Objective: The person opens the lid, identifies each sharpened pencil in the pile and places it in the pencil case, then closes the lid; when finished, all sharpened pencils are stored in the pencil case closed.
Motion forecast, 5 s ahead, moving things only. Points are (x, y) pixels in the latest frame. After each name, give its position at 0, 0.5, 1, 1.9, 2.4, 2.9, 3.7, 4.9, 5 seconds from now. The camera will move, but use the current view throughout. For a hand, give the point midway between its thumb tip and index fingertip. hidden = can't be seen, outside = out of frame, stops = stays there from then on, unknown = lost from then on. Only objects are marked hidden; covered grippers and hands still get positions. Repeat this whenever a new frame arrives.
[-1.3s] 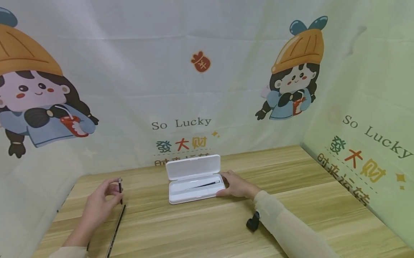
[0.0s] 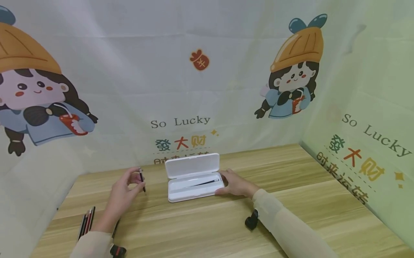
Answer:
dark purple pencil: (142, 180) (152, 178) (160, 175) (169, 176) (170, 176) (172, 179) (190, 185) stops
left hand: (143, 172) (152, 170) (160, 167) (168, 168) (168, 168) (171, 172) (172, 173) (124, 180) (121, 181)

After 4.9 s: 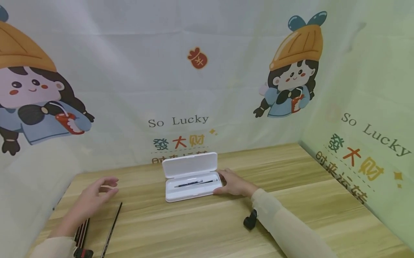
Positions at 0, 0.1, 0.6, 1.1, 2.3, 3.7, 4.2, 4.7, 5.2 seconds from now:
black unsharpened pencil: (85, 234) (85, 234) (85, 234) (85, 234) (85, 238) (95, 231) (108, 232) stops
left hand: (122, 179) (118, 180) (104, 187) (99, 192) (106, 196) (99, 214) (101, 219) unknown

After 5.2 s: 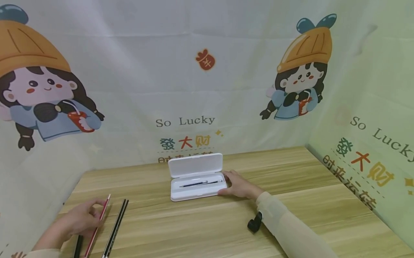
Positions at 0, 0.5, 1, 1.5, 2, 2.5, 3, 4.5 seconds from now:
red pencil: (97, 226) (103, 222) (108, 217) (115, 205) (120, 197) (126, 183) (134, 176) (171, 168)
left hand: (107, 208) (112, 200) (116, 197) (122, 189) (125, 181) (128, 171) (134, 165) (168, 155)

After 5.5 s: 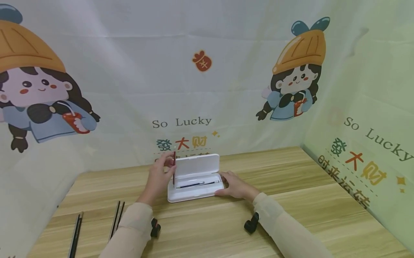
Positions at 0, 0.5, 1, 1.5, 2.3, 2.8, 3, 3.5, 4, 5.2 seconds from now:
red pencil: (174, 168) (178, 169) (193, 182) stops
left hand: (173, 158) (178, 159) (175, 160) (160, 163) (146, 169) (124, 174) (115, 177) (96, 186) (92, 192) (101, 197)

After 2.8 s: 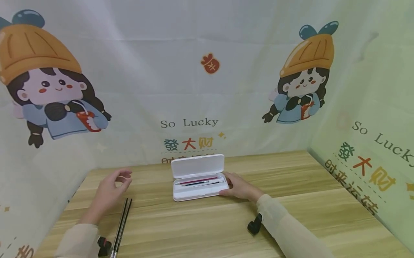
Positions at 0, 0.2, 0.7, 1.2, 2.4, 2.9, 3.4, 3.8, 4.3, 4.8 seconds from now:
dark green sharpened pencil: (86, 231) (86, 231) (86, 231) (86, 231) (94, 230) (94, 230) (94, 228) (98, 222) (103, 219) (109, 208)
left hand: (133, 172) (124, 174) (105, 183) (102, 188) (110, 194) (104, 216) (103, 214) (108, 201) (111, 197) (114, 187)

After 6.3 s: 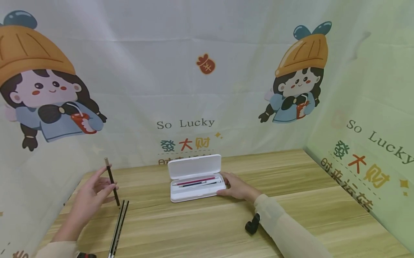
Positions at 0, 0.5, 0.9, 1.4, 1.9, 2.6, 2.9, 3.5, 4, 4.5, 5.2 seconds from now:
dark green sharpened pencil: (113, 183) (121, 180) (129, 178) (139, 173) (150, 169) (165, 168) (168, 170) (175, 172) (181, 174) (189, 174) (195, 185)
left hand: (115, 170) (122, 168) (131, 166) (140, 163) (150, 160) (164, 160) (168, 161) (175, 163) (182, 165) (188, 168) (186, 169)

